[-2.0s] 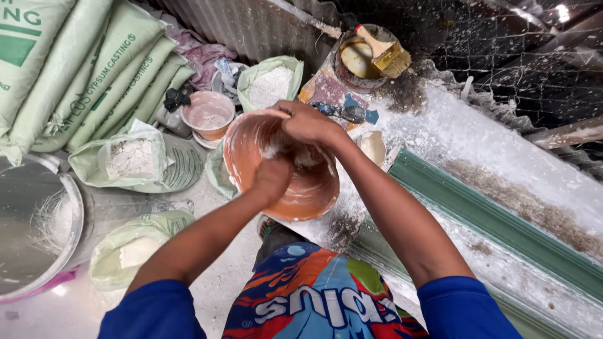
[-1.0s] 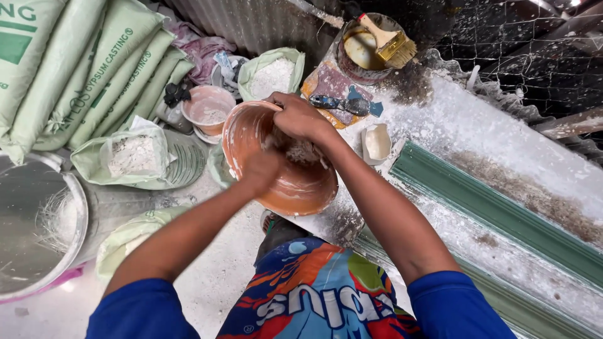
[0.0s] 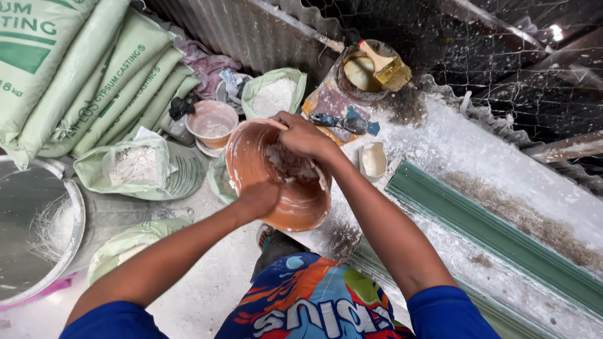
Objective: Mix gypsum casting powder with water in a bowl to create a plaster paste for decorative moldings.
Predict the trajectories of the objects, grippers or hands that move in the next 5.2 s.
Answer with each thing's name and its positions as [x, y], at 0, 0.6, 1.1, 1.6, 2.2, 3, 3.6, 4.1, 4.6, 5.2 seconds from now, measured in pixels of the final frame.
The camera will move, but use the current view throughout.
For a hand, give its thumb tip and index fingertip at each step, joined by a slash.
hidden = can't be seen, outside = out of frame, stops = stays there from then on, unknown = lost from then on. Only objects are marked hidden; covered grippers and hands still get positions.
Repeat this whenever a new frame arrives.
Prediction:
orange plastic basin: [278, 175] [281, 168] [282, 163] [286, 164] [298, 160] [323, 182] [300, 177] [301, 178] [296, 172] [297, 174]
purple-handled putty knife: hidden hidden [236, 160] [241, 103] [249, 172] [340, 202] [337, 183] [321, 208] [343, 200] [302, 205]
left hand: [281, 190]/[275, 196] [261, 153]/[257, 156] [252, 156]/[254, 157] [241, 106]/[248, 103] [257, 170]/[248, 176] [340, 204]/[340, 200] [328, 165]/[331, 174] [329, 189]/[325, 200] [342, 182]/[339, 199] [313, 190]/[310, 199]
right hand: [286, 139]/[268, 127] [297, 133]/[281, 117] [297, 130]/[284, 116] [285, 96]/[288, 107] [304, 98]/[301, 102] [355, 145]/[356, 134] [323, 151]/[310, 136] [321, 152]/[307, 135] [326, 150]/[308, 128] [325, 148]/[305, 124]

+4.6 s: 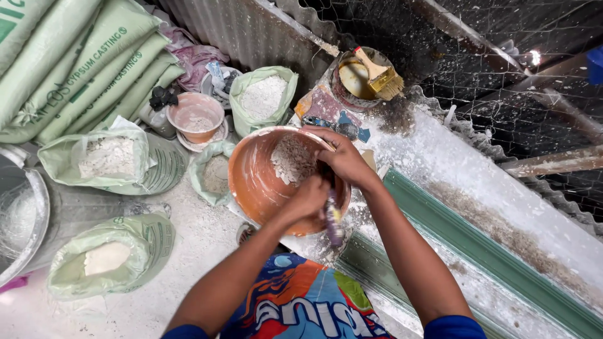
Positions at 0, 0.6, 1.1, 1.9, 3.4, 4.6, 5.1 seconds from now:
orange plastic basin: [288, 181] [289, 182] [291, 180] [285, 182] [275, 182] stops
purple-handled putty knife: [331, 209] [288, 212] [311, 177] [298, 212] [293, 235] [218, 182] [224, 175]
left hand: [331, 191]/[327, 208] [301, 197]/[296, 206] [314, 160]/[316, 170] [302, 200]/[299, 202] [300, 207]/[298, 216] [232, 176]/[232, 170] [239, 171]/[241, 168]
right hand: [319, 160]/[303, 137] [319, 157]/[300, 132] [319, 160]/[300, 135] [304, 161]/[282, 135] [291, 156]/[269, 129] [293, 153]/[273, 128] [295, 152]/[275, 128]

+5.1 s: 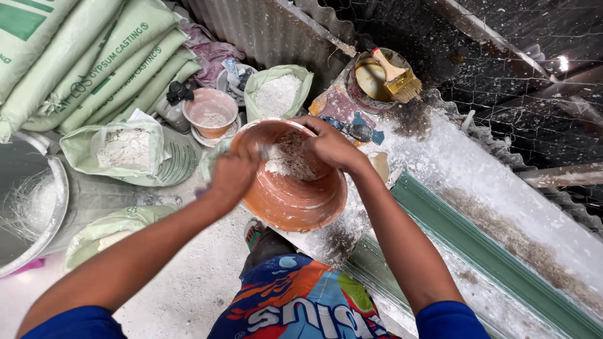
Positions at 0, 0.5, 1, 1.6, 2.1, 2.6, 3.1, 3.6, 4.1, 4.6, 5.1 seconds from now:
orange plastic basin: [288, 174] [329, 179] [363, 215] [349, 207] [344, 205] [372, 210] [235, 189] [197, 148] [237, 133] [230, 135] [216, 139]
purple-handled putty knife: [236, 169] [277, 174] [260, 172] [267, 208] [265, 194] [310, 176] [316, 171] stops
left hand: [251, 165]/[253, 162] [283, 159]/[286, 166] [262, 167]/[244, 158] [267, 199]/[275, 198] [267, 209]/[263, 188] [315, 194]/[317, 172] [221, 207]/[208, 183] [145, 186]/[142, 165] outside [97, 176]/[68, 83] [119, 127]/[152, 122]
right hand: [308, 148]/[288, 123] [372, 168]/[377, 149] [400, 239]/[420, 216] [390, 227]/[402, 203] [381, 228]/[392, 203] [416, 234]/[431, 205] [315, 168]/[283, 171] [267, 138]/[259, 150] [279, 153]/[270, 158] [268, 159]/[267, 161] [301, 161]/[285, 168]

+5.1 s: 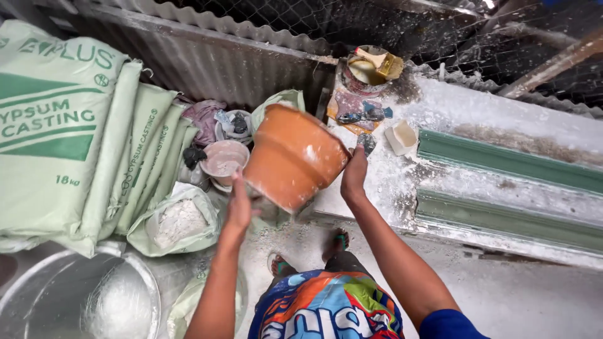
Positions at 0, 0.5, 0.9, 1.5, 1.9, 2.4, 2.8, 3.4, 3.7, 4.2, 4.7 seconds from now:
orange plastic basin: [294, 157] [372, 167] [440, 167] [480, 164] [432, 179] [385, 161] [376, 167] [376, 166] [372, 164] [364, 155] [361, 169]
purple-handled putty knife: [364, 149] [359, 154] [356, 158] [360, 137] [364, 124] stops
wide wooden paintbrush: [379, 61] [379, 61] [379, 61] [379, 61] [379, 61] [370, 65] [371, 50] [375, 60] [364, 37] [357, 160] [337, 179]
left hand: [235, 174]/[241, 167] [326, 179]/[324, 177] [368, 179]/[353, 171] [358, 157]/[355, 145] [368, 121]/[363, 112] [374, 59]/[361, 67] [374, 49]/[370, 52] [381, 62]/[377, 62] [368, 34]/[361, 37] [372, 155]/[360, 146] [352, 174]/[338, 170]
right hand: [359, 146]/[346, 159] [419, 189]/[423, 154] [479, 202]/[480, 174] [516, 197]/[516, 173] [472, 196]/[468, 175] [425, 169]/[424, 152] [421, 169]/[418, 156] [418, 168]/[416, 156] [412, 165]/[408, 164] [405, 163]/[397, 138] [400, 185]/[389, 150]

